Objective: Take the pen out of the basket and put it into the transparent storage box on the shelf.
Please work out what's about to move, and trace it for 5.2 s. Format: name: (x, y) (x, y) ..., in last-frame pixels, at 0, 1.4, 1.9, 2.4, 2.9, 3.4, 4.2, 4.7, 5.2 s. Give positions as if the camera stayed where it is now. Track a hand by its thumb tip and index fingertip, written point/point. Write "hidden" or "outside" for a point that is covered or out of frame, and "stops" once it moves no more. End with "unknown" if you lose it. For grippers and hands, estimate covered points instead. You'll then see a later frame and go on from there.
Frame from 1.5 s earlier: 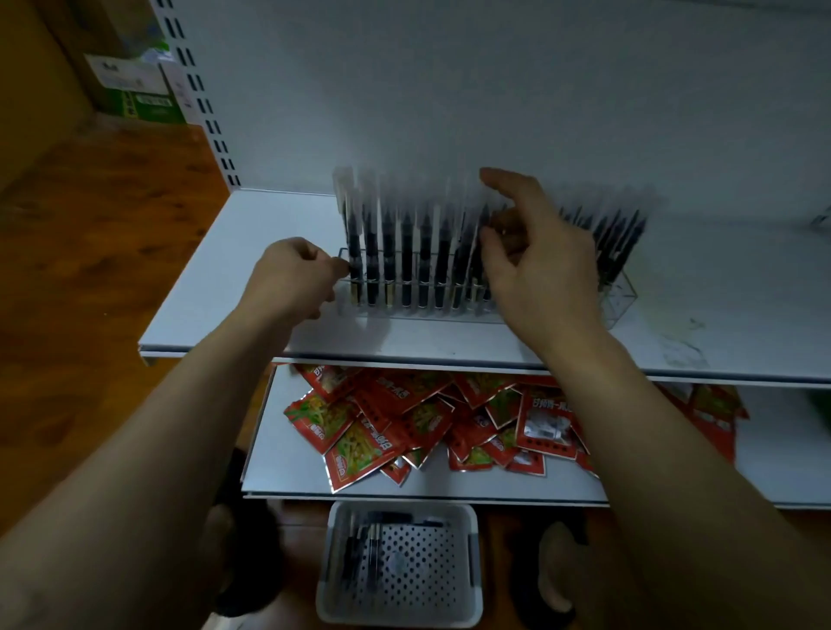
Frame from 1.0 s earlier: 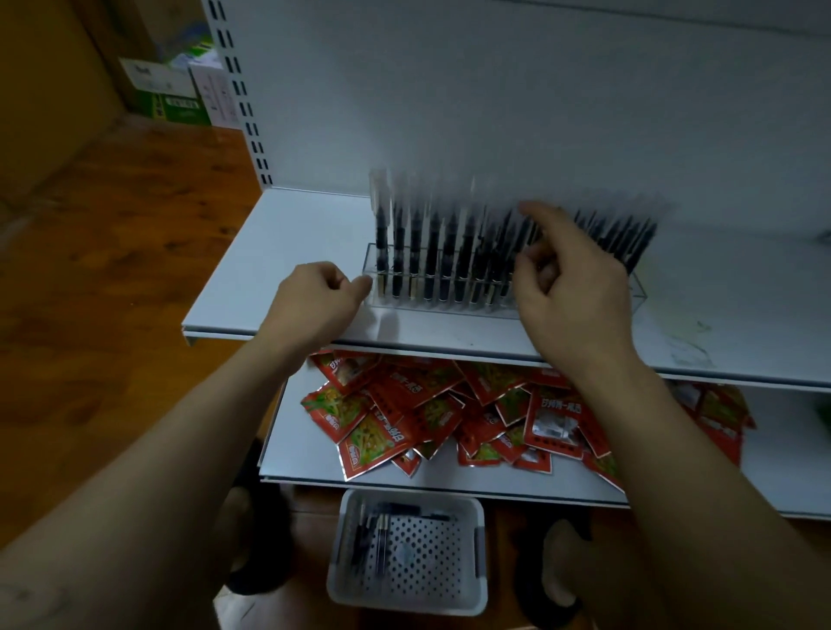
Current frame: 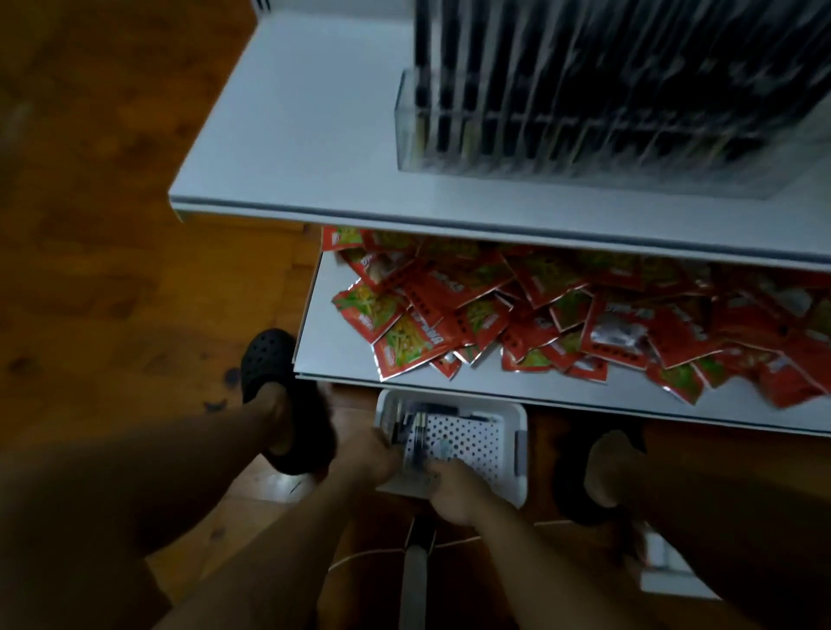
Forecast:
black pen with clear cap: hidden (487, 401) (812, 23) outside (709, 17) hidden hidden hidden hidden
black pen with clear cap: hidden hidden hidden hidden hidden hidden hidden (422, 437) (434, 403)
left hand: (398, 450)/(389, 457) (448, 365)/(438, 390) (431, 92)/(430, 120) (408, 59)/(400, 51) (407, 66)/(401, 50) (423, 172)/(402, 164) (381, 440)/(370, 447) (378, 440)/(376, 450) (412, 386)/(410, 397)
right hand: (432, 492)/(424, 483) (512, 366)/(520, 372) outside outside outside (676, 158)/(644, 110) (427, 475)/(428, 462) (382, 475)/(397, 471) (458, 422)/(442, 409)

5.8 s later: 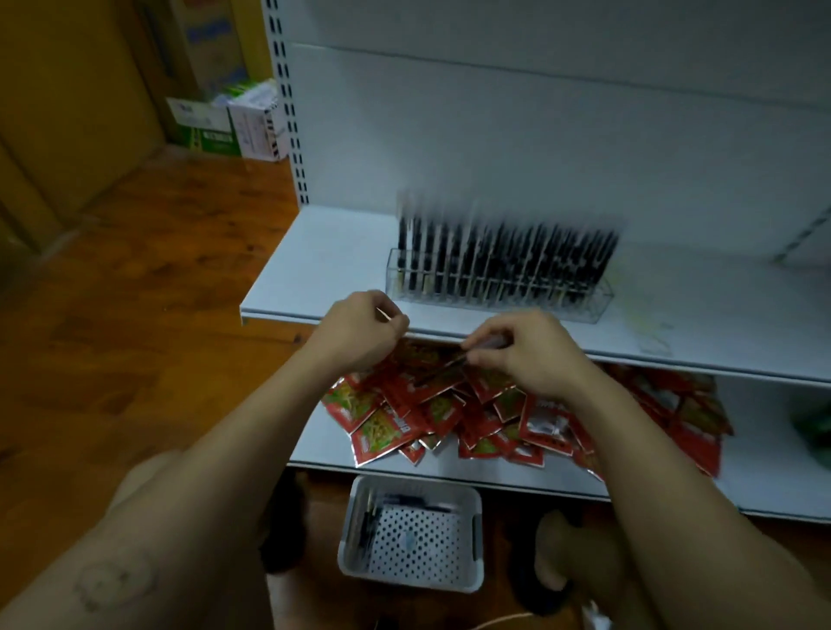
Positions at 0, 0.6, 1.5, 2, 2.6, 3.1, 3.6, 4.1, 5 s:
black pen with clear cap: (457, 361) (550, 233) hidden hidden hidden hidden hidden hidden hidden
black pen with clear cap: hidden hidden hidden hidden hidden (403, 529) (414, 551) (417, 556) (429, 423)
left hand: (408, 313)/(402, 317) (389, 253)/(381, 250) (399, 302)/(385, 306) (389, 482)/(372, 466) (359, 517)/(356, 519) (360, 513)/(357, 513) (357, 511)/(356, 515) (367, 509)/(370, 515) (400, 375)/(401, 382)
right hand: (465, 358)/(461, 348) (561, 202)/(579, 177) (515, 300)/(504, 283) (423, 476)/(416, 475) (416, 535)/(417, 520) (424, 548)/(423, 533) (437, 557)/(436, 556) (417, 558)/(426, 554) (416, 447)/(424, 452)

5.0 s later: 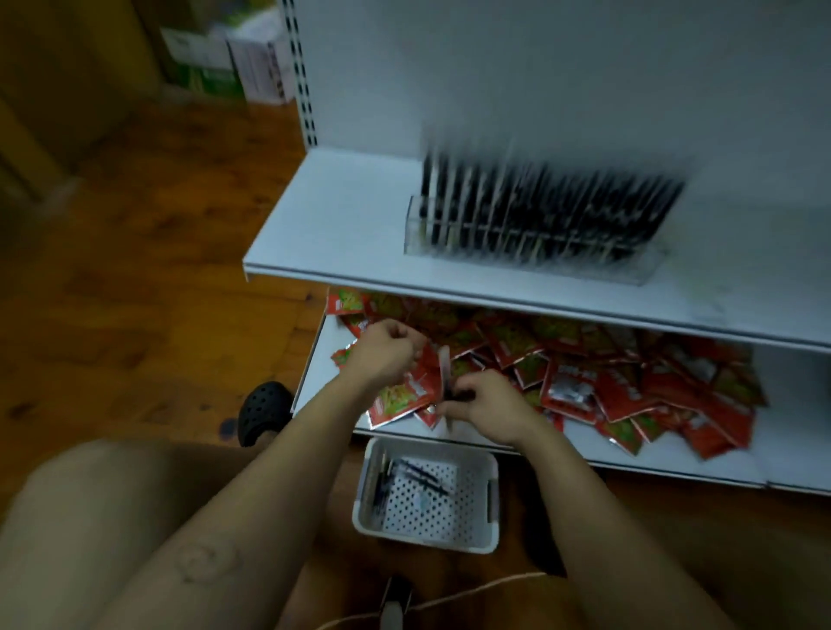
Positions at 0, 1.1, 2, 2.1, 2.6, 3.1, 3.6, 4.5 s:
black pen with clear cap: (447, 387) (609, 201) (570, 234) (570, 234) (570, 234) hidden hidden hidden
black pen with clear cap: (426, 483) (426, 483) (426, 483) (426, 483) (426, 483) (402, 488) (412, 443) (646, 176)
left hand: (420, 338)/(421, 345) (411, 215)/(404, 219) (435, 316)/(422, 313) (434, 362)/(420, 356) (378, 504)/(364, 496) (381, 453)/(378, 467) (398, 414)/(388, 420) (398, 189)/(386, 185)
right hand: (436, 413)/(444, 418) (624, 168)/(662, 116) (520, 286)/(522, 279) (474, 339)/(472, 338) (445, 469)/(452, 478) (408, 507)/(399, 481) (412, 423)/(404, 423) (677, 134)/(706, 107)

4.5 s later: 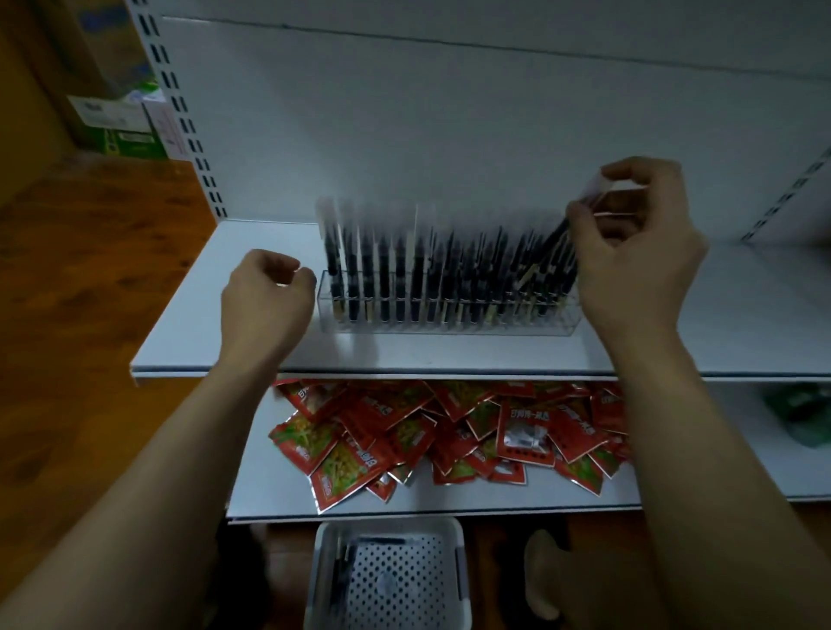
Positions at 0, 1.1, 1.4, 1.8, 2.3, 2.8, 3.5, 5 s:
black pen with clear cap: hidden hidden hidden hidden (342, 572) (370, 531) (478, 420) (547, 273)
left hand: (302, 264)/(291, 259) (340, 426)/(341, 429) (311, 509)/(305, 513) (319, 556)/(325, 561) (283, 562)/(288, 568) (317, 527)/(321, 536) (376, 368)/(374, 385) (316, 285)/(313, 291)
right hand: (580, 198)/(603, 170) (410, 421)/(400, 415) (377, 521)/(379, 525) (318, 608)/(325, 608) (331, 613)/(329, 612) (390, 532)/(379, 528) (459, 417)/(456, 422) (570, 252)/(565, 209)

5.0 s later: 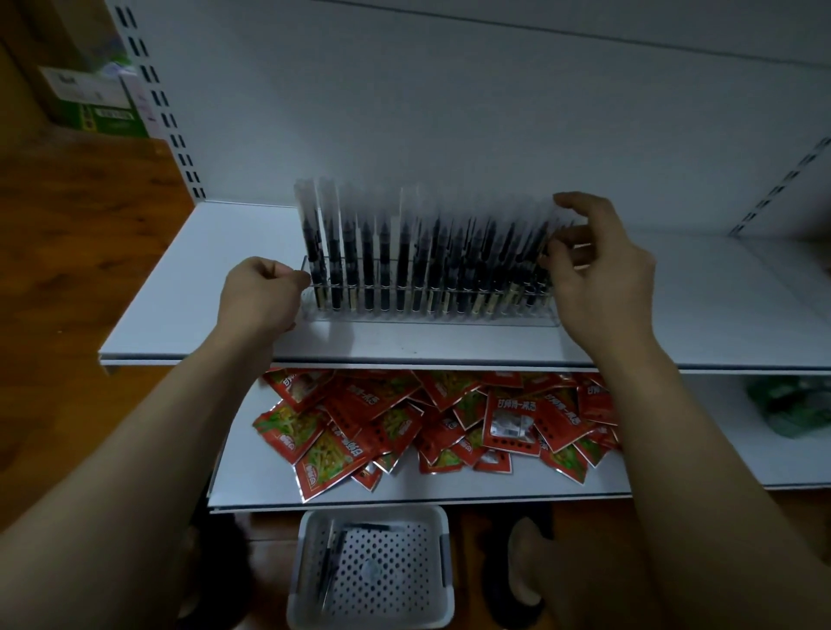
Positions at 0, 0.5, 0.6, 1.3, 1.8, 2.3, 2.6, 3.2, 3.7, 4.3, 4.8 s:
black pen with clear cap: (325, 565) (325, 565) (325, 565) (318, 562) (314, 560) (331, 553) (365, 491) (518, 283) (564, 234) (535, 272) (535, 272)
left hand: (299, 269)/(296, 274) (304, 288)/(288, 300) (309, 315)/(294, 326) (323, 571)/(316, 593) (290, 572)/(290, 579) (302, 516)/(307, 517) (312, 467)/(314, 476) (322, 311)/(314, 309) (306, 257)/(287, 241) (302, 286)/(284, 271) (330, 461)/(321, 447)
right hand: (560, 238)/(556, 193) (540, 286)/(528, 247) (506, 311)/(489, 295) (345, 579)/(342, 570) (319, 560)/(310, 563) (345, 544)/(326, 535) (346, 505)/(364, 528) (500, 297)/(574, 187) (572, 231)/(608, 153) (548, 291)/(583, 194) (426, 412)/(410, 405)

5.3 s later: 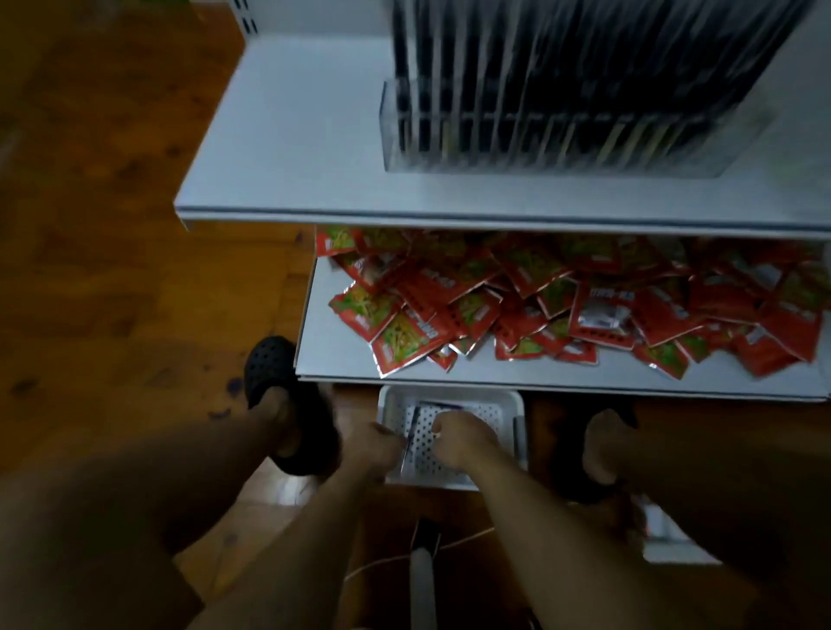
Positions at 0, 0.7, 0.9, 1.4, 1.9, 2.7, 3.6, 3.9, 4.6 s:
black pen with clear cap: (410, 435) (416, 421) (414, 429) (486, 348) outside (767, 58) (731, 76) (731, 76) hidden
black pen with clear cap: (441, 405) (441, 405) (441, 405) (441, 405) (441, 405) (441, 405) (441, 405) (441, 405) (444, 422)
left hand: (401, 443)/(398, 450) (365, 408)/(365, 414) (386, 396)/(386, 401) (436, 313)/(430, 327) (410, 95)/(390, 100) (389, 62)/(374, 89) (425, 334)/(413, 335) (395, 331)/(388, 338) (393, 375)/(394, 388)
right hand: (437, 438)/(433, 432) (411, 441)/(414, 449) (426, 437)/(430, 442) (482, 334)/(493, 323) outside outside (485, 357)/(472, 349) (477, 404)/(475, 399) (464, 429)/(458, 405)

